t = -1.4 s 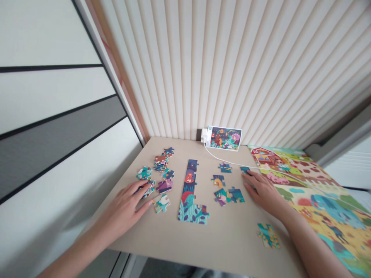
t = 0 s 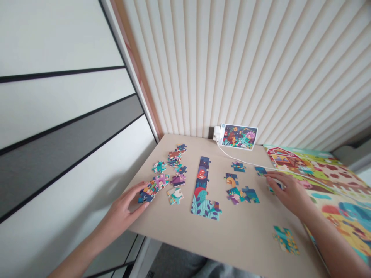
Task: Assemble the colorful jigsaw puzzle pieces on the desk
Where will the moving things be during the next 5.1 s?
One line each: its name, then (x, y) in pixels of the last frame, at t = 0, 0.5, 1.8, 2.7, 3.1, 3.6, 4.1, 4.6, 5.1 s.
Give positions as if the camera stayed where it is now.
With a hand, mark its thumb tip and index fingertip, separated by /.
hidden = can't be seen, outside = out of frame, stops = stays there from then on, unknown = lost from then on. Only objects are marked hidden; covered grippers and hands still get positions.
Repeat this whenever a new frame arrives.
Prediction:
navy multicolored puzzle piece: (146, 197) (144, 211) (152, 196) stops
pink and teal patterned puzzle piece: (161, 181) (161, 181) hidden (167, 172) (167, 172) (165, 173) (159, 168) stops
left hand: (146, 202)/(147, 185) (140, 219)/(147, 201) (171, 183)/(171, 176) (172, 176)/(173, 165) (173, 175)/(174, 165) (171, 176)/(172, 165) (163, 170)/(163, 160) (164, 172)/(165, 162) (164, 173)/(165, 161)

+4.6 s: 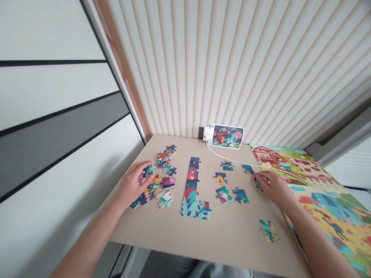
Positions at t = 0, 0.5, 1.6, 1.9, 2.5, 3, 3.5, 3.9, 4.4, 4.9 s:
purple and pink edge puzzle piece: hidden hidden (161, 169) (164, 169) (165, 170) (172, 195) (200, 223) (217, 236) (230, 225) (227, 222)
left hand: (152, 175)/(153, 164) (152, 176)/(153, 163) (161, 175)/(163, 165) (162, 177)/(164, 166) (160, 175)/(165, 166) (165, 204)/(169, 192) (191, 237)/(193, 215) (203, 249)/(213, 232) (205, 243)/(213, 227) (205, 242)/(213, 227)
right hand: (258, 177)/(254, 177) (257, 178)/(254, 177) (255, 178)/(253, 177) (255, 178)/(253, 178) (255, 178)/(253, 177) (256, 177)/(253, 177) (236, 212)/(226, 204) (227, 244)/(223, 228) (244, 229)/(237, 216) (226, 197)/(219, 189)

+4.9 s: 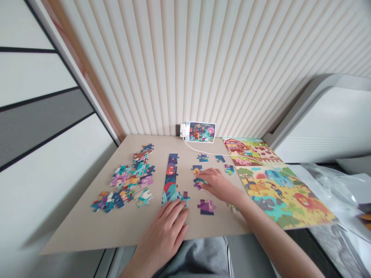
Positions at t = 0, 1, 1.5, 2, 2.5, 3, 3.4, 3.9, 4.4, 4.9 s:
white and teal puzzle piece: (143, 198) (143, 198) (143, 198) (143, 198) (143, 198) (143, 198) (143, 198) (146, 199) (148, 191) (211, 206)
teal, orange and purple puzzle piece: (199, 184) (229, 182) (224, 211) (218, 209) stops
left hand: (184, 225)/(191, 211) (184, 226)/(191, 210) (204, 237)/(209, 216) (200, 235)/(207, 215) (200, 236)/(205, 218) (120, 220)/(126, 205) (140, 209)/(138, 193) (142, 204)/(143, 195) (144, 196)/(148, 197) (205, 213)/(208, 224)
right hand: (202, 184)/(195, 179) (231, 184)/(231, 172) (228, 216)/(230, 206) (235, 211)/(235, 201) (234, 208)/(236, 200) (238, 211)/(238, 200) (236, 210)/(237, 200) (237, 210)/(237, 201) (231, 214)/(229, 207) (217, 212)/(214, 210)

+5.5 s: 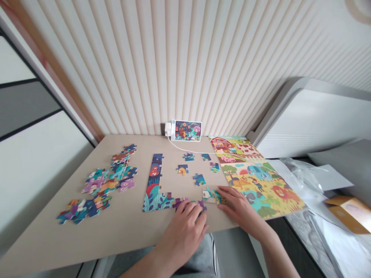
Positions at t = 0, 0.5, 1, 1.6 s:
left hand: (206, 227)/(208, 220) (212, 219)/(214, 208) (210, 220)/(214, 208) (196, 216)/(201, 204)
right hand: (220, 204)/(215, 190) (232, 203)/(223, 193) (227, 206)/(218, 198) (221, 205)/(213, 197)

